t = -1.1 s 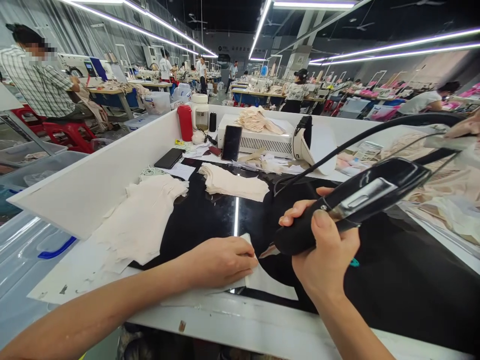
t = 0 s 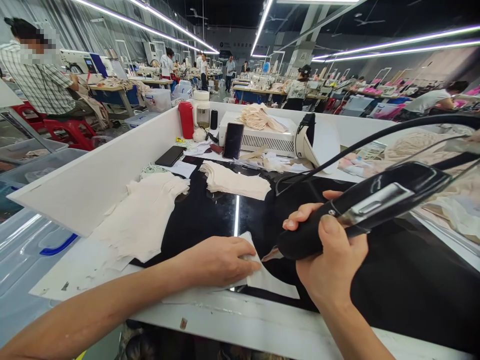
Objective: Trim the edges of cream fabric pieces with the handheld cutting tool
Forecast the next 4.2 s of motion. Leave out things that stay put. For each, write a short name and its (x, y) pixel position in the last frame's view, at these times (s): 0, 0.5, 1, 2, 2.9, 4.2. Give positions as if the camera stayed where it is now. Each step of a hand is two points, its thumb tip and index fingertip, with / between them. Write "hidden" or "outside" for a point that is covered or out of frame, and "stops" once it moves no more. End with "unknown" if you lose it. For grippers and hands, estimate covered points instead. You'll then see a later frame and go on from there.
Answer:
black handheld cutting tool: (361, 211) (406, 225) (418, 243) (391, 231) (389, 218) (441, 196)
cream fabric piece: (249, 273) (250, 272) (242, 261) (247, 266) (238, 269) (258, 257)
left hand: (251, 268)/(255, 270) (257, 272)/(258, 269) (257, 283)/(261, 281) (258, 288)/(267, 286) (241, 244)/(239, 241) (255, 253)/(245, 231)
right hand: (319, 213)/(328, 199) (349, 223)/(352, 206) (360, 243)/(363, 223) (336, 231)/(342, 212) (337, 223)/(349, 202) unknown

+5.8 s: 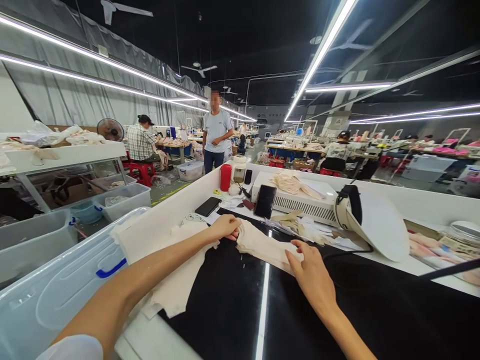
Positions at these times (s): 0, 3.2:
left hand: (245, 220)/(242, 224) (255, 300)/(250, 277)
right hand: (290, 250)/(290, 243) (261, 300)/(260, 275)

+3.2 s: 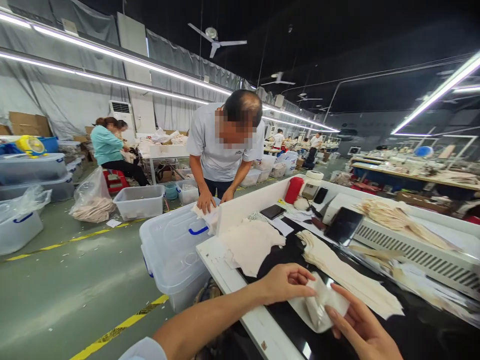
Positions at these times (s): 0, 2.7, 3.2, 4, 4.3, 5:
cream fabric piece: (320, 303) (329, 288) (315, 301) (308, 307) (305, 305) (316, 290)
left hand: (326, 301)/(319, 285) (323, 291)/(328, 295) (318, 288)/(314, 297) (307, 280)/(298, 292) (304, 274)/(293, 287) (321, 278)/(321, 286)

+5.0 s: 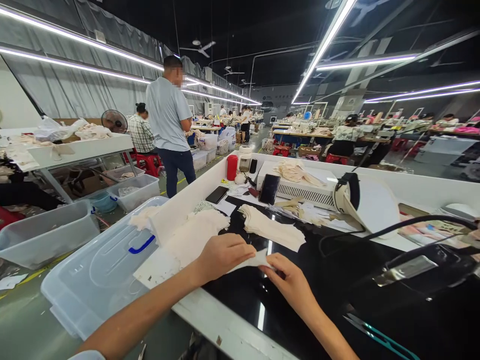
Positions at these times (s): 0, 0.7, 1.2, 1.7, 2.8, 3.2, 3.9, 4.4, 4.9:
black handheld cutting tool: (413, 272) (413, 272) (413, 272) (397, 276) (350, 278) (342, 271) (335, 274) (331, 275) (329, 274)
cream fabric piece: (253, 261) (251, 277) (253, 274) (256, 281) (248, 276) stops
left hand: (252, 254)/(255, 258) (259, 297)/(259, 290) (264, 302)/(267, 288) (265, 310)/(266, 295) (275, 312)/(269, 319) (274, 310)/(273, 316) (279, 310)/(275, 309) (272, 306)/(276, 314) (274, 325)/(277, 318)
right hand: (262, 265)/(258, 270) (287, 273)/(264, 262) unknown

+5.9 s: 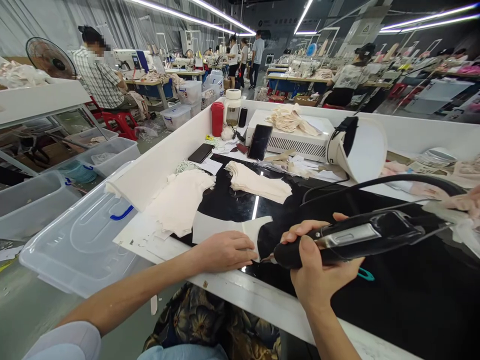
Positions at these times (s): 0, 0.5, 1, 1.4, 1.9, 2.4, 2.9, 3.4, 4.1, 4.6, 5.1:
black handheld cutting tool: (347, 240) (338, 236) (336, 234) (334, 234) (342, 246) (387, 243) (362, 219) (360, 216) (356, 214) (357, 219) (355, 218)
cream fabric piece: (233, 229) (232, 229) (232, 228) (232, 229) (233, 234) (234, 244) (227, 243) stops
left hand: (253, 263)/(257, 258) (252, 262)/(258, 257) (251, 262)/(258, 257) (251, 262)/(259, 257) (248, 264)/(255, 258) (244, 272)/(246, 270) (265, 256)/(276, 249) (262, 253)/(271, 246) (264, 252)/(271, 246) (264, 254)/(273, 246) (267, 256)/(270, 246)
right hand: (297, 231)/(336, 216) (294, 230)/(331, 215) (292, 229)/(329, 215) (290, 228)/(329, 215) (291, 239)/(333, 224) (326, 231)/(372, 221) (320, 211)/(349, 216) (318, 210)/(346, 217) (318, 208)/(343, 213) (317, 214)/(342, 213) (315, 210)/(347, 205)

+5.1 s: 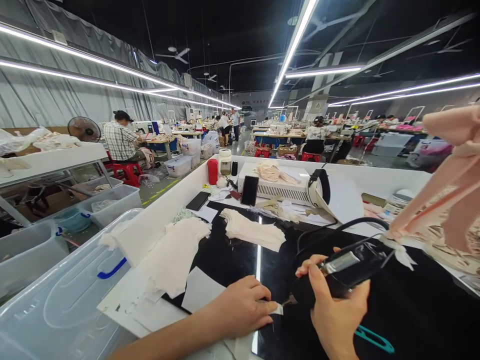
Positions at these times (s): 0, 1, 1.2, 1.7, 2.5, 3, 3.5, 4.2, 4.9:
black handheld cutting tool: (343, 269) (346, 274) (341, 270) (326, 263) (340, 275) (349, 278) (344, 274) (359, 290) (363, 309)
left hand: (274, 324)/(275, 308) (260, 319)/(266, 313) (262, 319)/(266, 312) (261, 319)/(267, 312) (262, 319)/(268, 313) (262, 318)/(267, 312) (261, 319)/(267, 313) (253, 316)/(259, 313) outside/(269, 320)
right hand: (306, 261)/(335, 254) (308, 264)/(339, 258) (307, 262)/(336, 252) (293, 259)/(320, 249) (302, 267)/(330, 256) (310, 268)/(341, 256) (306, 268)/(336, 257) (309, 275)/(347, 271) (311, 290)/(355, 289)

